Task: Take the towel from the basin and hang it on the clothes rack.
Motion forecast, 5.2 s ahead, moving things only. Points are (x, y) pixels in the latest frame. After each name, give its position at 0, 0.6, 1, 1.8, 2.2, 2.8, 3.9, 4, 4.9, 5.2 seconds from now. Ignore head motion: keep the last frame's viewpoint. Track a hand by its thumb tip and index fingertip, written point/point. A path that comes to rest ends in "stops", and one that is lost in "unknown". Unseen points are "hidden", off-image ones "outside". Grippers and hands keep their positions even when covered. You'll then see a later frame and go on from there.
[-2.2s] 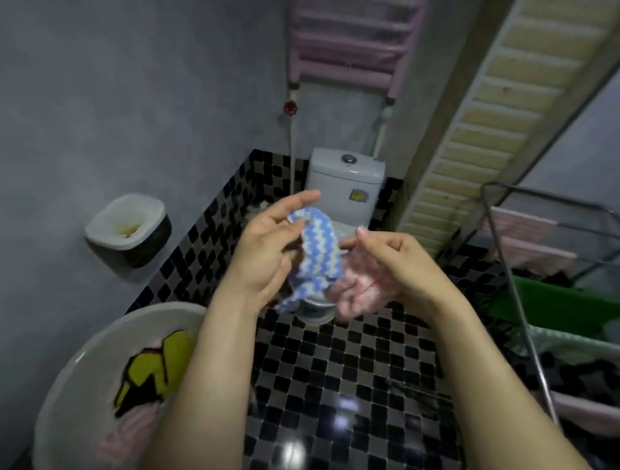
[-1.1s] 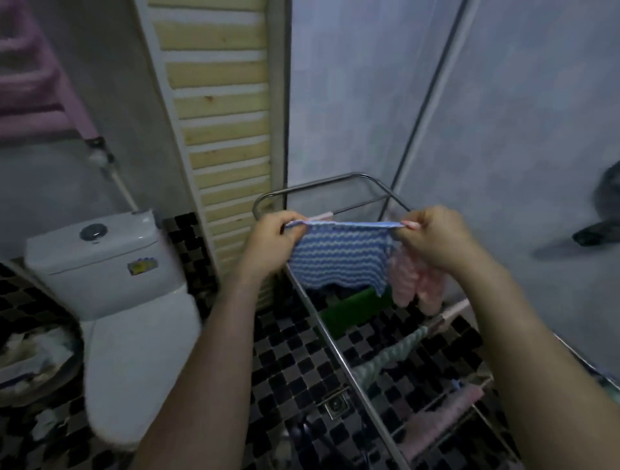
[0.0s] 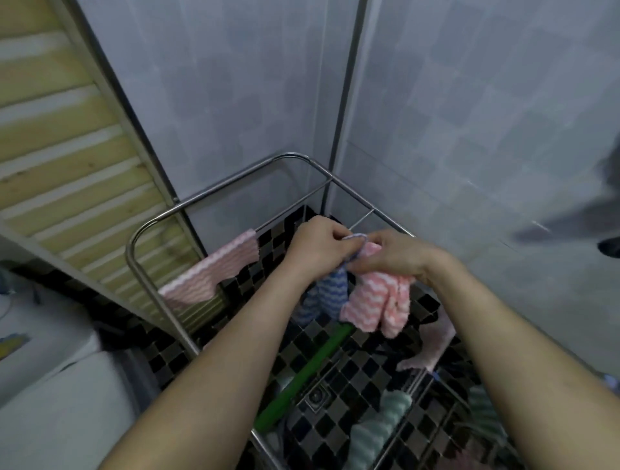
blue and white striped towel: (327, 291) (330, 273) (355, 237) (339, 244) (338, 239) (341, 243) (333, 251) stops
pink and white striped towel: (368, 296) (368, 276) (406, 254) (365, 263) (357, 244) (360, 253) (321, 285) (320, 283) (290, 249) (273, 206)
pink and white striped towel: hidden hidden hidden hidden hidden hidden hidden hidden (349, 251) (355, 221)
left hand: (361, 235)/(350, 249) (375, 206)/(354, 224) (343, 205)/(342, 217) (320, 254)/(321, 244) (316, 238)/(322, 239) (321, 251)/(320, 244) (306, 242)/(328, 257) (298, 235)/(318, 252) (270, 239)/(261, 233) (246, 169)/(246, 177)
right hand: (344, 267)/(344, 257) (361, 241)/(365, 245) (406, 216)/(408, 223) (354, 228)/(368, 236) (364, 207)/(369, 223) (357, 222)/(363, 230) (337, 242)/(334, 258) (338, 243)/(334, 264) (310, 223)/(312, 218) (327, 171)/(332, 185)

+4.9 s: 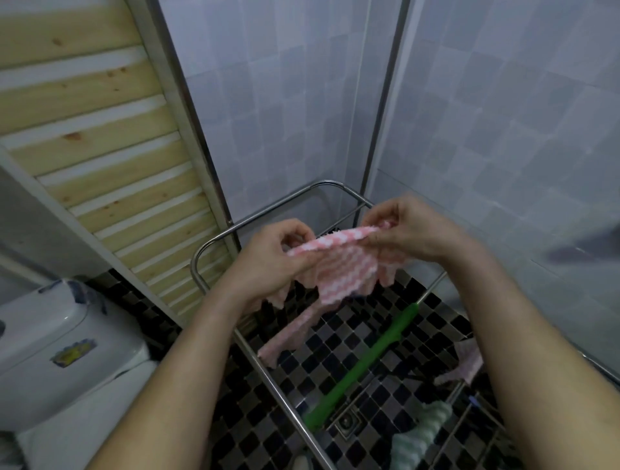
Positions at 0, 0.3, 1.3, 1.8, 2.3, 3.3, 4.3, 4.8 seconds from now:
pink and white striped towel: (339, 262) (323, 230) (346, 229) (320, 226) (331, 232) (333, 226) (337, 231) (337, 231)
pink and white striped towel: (389, 264) (392, 239) (390, 229) (359, 219) (353, 238) (370, 219) (410, 350) outside
left hand: (323, 253)/(316, 247) (302, 196)/(302, 202) (329, 231)/(326, 222) (294, 211)/(302, 209) (309, 233)/(311, 232) (304, 219)/(310, 218) (384, 297)/(391, 341) (408, 412)/outside
right hand: (355, 240)/(357, 236) (368, 196)/(371, 208) (379, 205)/(373, 206) (357, 186)/(356, 194) (351, 212)/(353, 217) (375, 197)/(375, 199) (454, 315)/(447, 314) outside

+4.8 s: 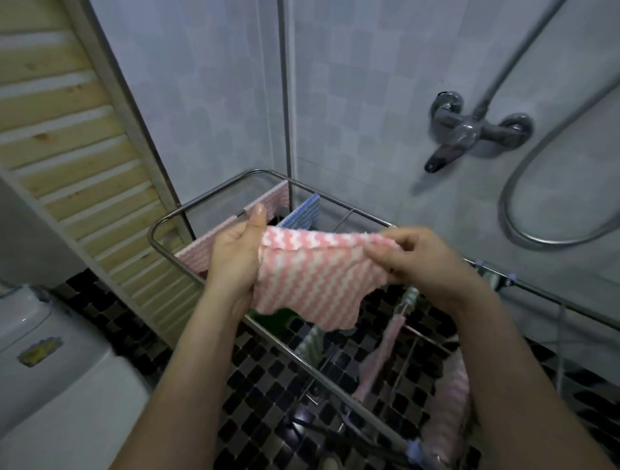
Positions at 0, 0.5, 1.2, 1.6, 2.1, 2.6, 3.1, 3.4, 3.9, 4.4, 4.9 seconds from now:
pink and white striped towel: (320, 274) (435, 409) outside outside outside outside outside outside outside outside outside
left hand: (262, 203)/(274, 237) (380, 321)/(389, 338) (564, 356)/(574, 364) (489, 442)/(511, 445) (526, 469)/(527, 466) outside outside outside outside outside unknown
right hand: (361, 247)/(359, 256) (466, 304)/(451, 333) outside outside outside/(572, 469) (586, 428)/(582, 426) (554, 432)/(540, 425) (545, 416)/(529, 400) (539, 461)/(524, 451) outside unknown

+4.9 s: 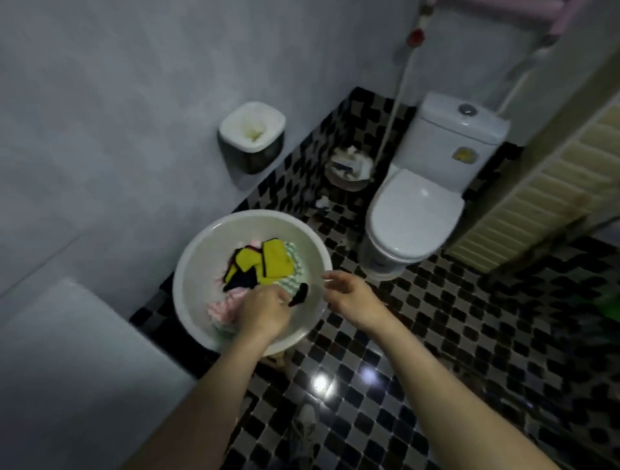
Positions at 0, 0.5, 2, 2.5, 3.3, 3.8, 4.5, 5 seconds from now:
pink and white striped towel: (226, 308) (227, 306) (262, 279) (300, 246) outside outside hidden hidden
yellow towel with black trim: (276, 259) (275, 259) (297, 274) (384, 246) (542, 358) outside outside hidden
left hand: (281, 301)/(289, 296) (250, 321)/(250, 321) (296, 247)/(295, 234) (359, 200)/(358, 204) outside outside unknown
right hand: (322, 291)/(322, 276) (272, 286)/(259, 272) (304, 252)/(288, 223) (412, 195)/(415, 204) outside outside unknown

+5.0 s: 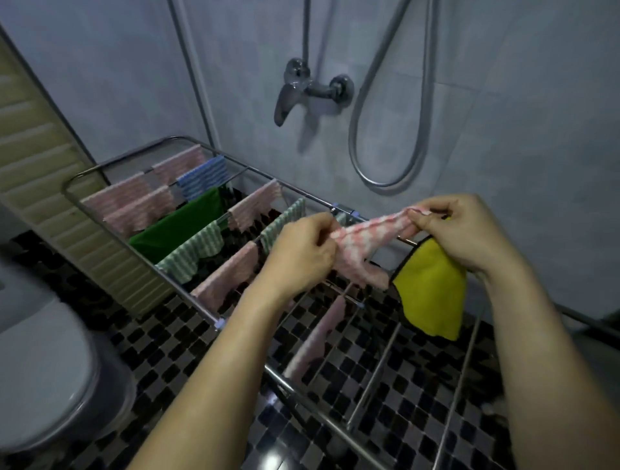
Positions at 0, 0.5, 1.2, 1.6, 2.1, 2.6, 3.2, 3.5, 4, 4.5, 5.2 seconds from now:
pink and white striped towel: (368, 244) (401, 277) (359, 268) (368, 284) (373, 269) (374, 256) (369, 260) stops
yellow towel with black trim: (431, 289) (467, 285) (409, 262) (413, 269) (413, 273) (418, 258) (438, 309) (442, 326) (431, 338) (393, 384) (387, 378)
left hand: (326, 243)/(335, 246) (377, 270)/(395, 260) (328, 269)/(337, 249) (336, 271)/(340, 258) (364, 273)/(364, 263) (368, 261)/(372, 256) (444, 285)/(433, 287) (431, 320)/(421, 309) (364, 329)/(352, 299) (362, 307)/(368, 305) (374, 394)/(367, 382)
right hand: (407, 211)/(399, 216) (442, 216)/(440, 230) (373, 226)/(369, 220) (383, 238)/(389, 251) (385, 232)/(389, 235) (397, 234)/(399, 233) (452, 297)/(440, 281) (465, 295)/(460, 287) (476, 284)/(463, 273) (443, 365)/(430, 358) (396, 326)/(404, 324)

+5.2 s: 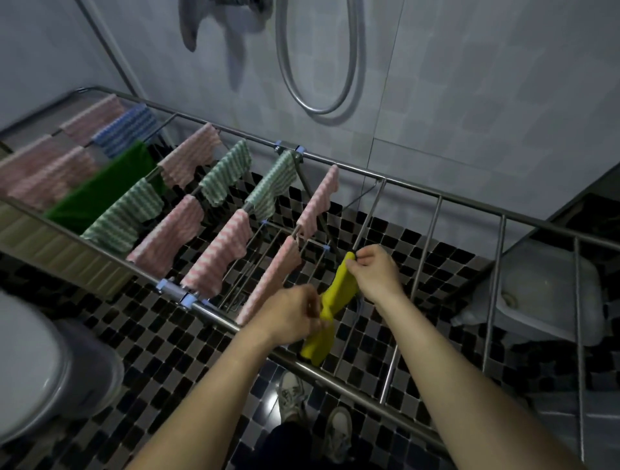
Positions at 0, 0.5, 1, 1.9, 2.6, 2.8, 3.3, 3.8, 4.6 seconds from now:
yellow towel with black trim: (331, 305) (331, 303) (326, 318) (235, 419) hidden hidden hidden hidden hidden
left hand: (327, 324)/(318, 314) (321, 346)/(313, 328) (315, 351)/(311, 336) outside outside outside outside outside unknown
right hand: (346, 256)/(354, 254) (346, 244)/(351, 243) (338, 261)/(339, 266) outside outside outside outside outside unknown

